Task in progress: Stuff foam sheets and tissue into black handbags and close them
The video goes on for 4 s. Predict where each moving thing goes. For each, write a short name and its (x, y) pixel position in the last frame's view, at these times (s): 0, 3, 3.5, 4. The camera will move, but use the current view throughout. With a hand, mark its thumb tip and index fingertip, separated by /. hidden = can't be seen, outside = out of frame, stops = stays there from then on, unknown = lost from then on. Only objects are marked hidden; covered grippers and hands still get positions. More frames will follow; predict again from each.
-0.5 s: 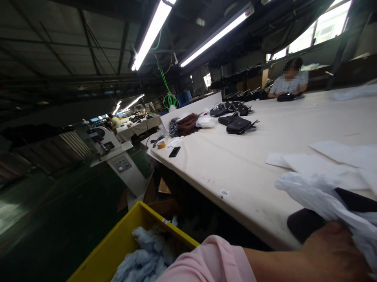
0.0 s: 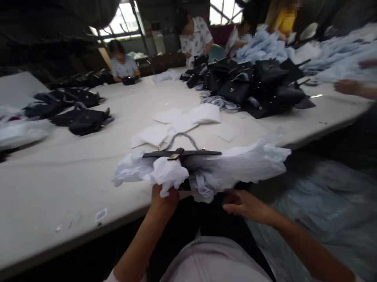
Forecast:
black handbag with gold clasp: (180, 166) (173, 176) (171, 173) (171, 166)
crumpled white tissue paper: (203, 168) (176, 160) (173, 158) (185, 159)
left hand: (175, 181)/(182, 171) (181, 162)/(182, 153) (177, 176)/(189, 166) (190, 166)/(190, 153)
right hand: (226, 206)/(221, 194) (152, 186)/(136, 187) (154, 185)/(141, 205) (170, 188)/(162, 163)

